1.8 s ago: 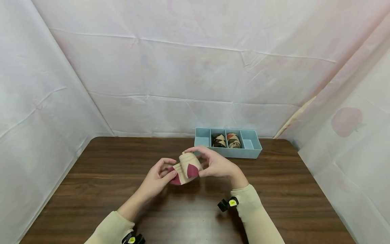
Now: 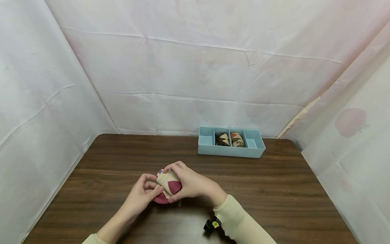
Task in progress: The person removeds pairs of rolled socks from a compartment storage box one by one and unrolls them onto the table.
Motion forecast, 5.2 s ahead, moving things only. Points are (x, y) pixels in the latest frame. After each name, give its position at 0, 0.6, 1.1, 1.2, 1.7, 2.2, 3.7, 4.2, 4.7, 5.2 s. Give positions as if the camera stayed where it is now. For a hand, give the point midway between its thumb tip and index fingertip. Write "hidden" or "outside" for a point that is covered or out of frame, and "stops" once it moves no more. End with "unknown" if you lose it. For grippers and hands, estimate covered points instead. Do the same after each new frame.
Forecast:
cream and maroon socks with purple stripes: (168, 185) (164, 194) (163, 194) (163, 195) (165, 193) (165, 197) (166, 194) (166, 194) stops
left hand: (158, 184) (154, 195) (152, 202) (152, 204) (156, 200) (157, 202) stops
right hand: (165, 188) (165, 188) (164, 188) (164, 187) (166, 184) (167, 185) (169, 179) stops

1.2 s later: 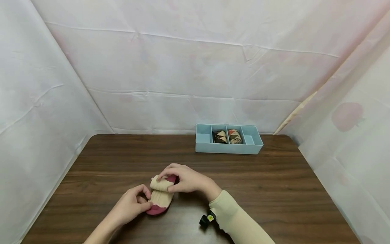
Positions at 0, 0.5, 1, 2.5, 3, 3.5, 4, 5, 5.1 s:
right hand: (162, 187) (164, 184) (165, 185) (167, 179) (168, 178) (167, 179) (167, 180) (169, 173) (170, 173)

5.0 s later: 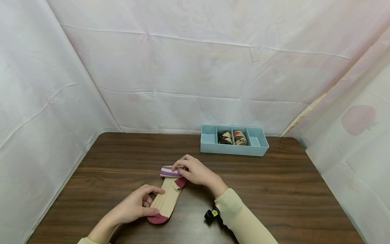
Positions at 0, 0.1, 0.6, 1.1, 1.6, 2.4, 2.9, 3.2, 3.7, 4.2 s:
right hand: (174, 172) (175, 172) (175, 171) (177, 166) stops

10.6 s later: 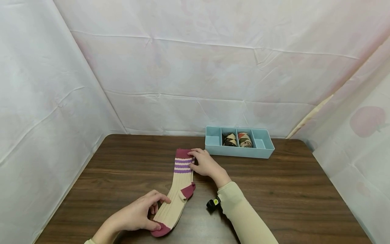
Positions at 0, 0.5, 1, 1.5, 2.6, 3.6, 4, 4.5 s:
cream and maroon socks with purple stripes: (179, 192) (179, 192) (179, 192) (175, 195) (174, 195) (174, 194) (174, 194) (165, 190)
left hand: (164, 217) (166, 213) (165, 218) (159, 223) (160, 216) (161, 215) (162, 214) (151, 208)
right hand: (188, 160) (187, 162) (186, 163) (182, 165) (182, 166) (181, 165) (180, 165) (172, 159)

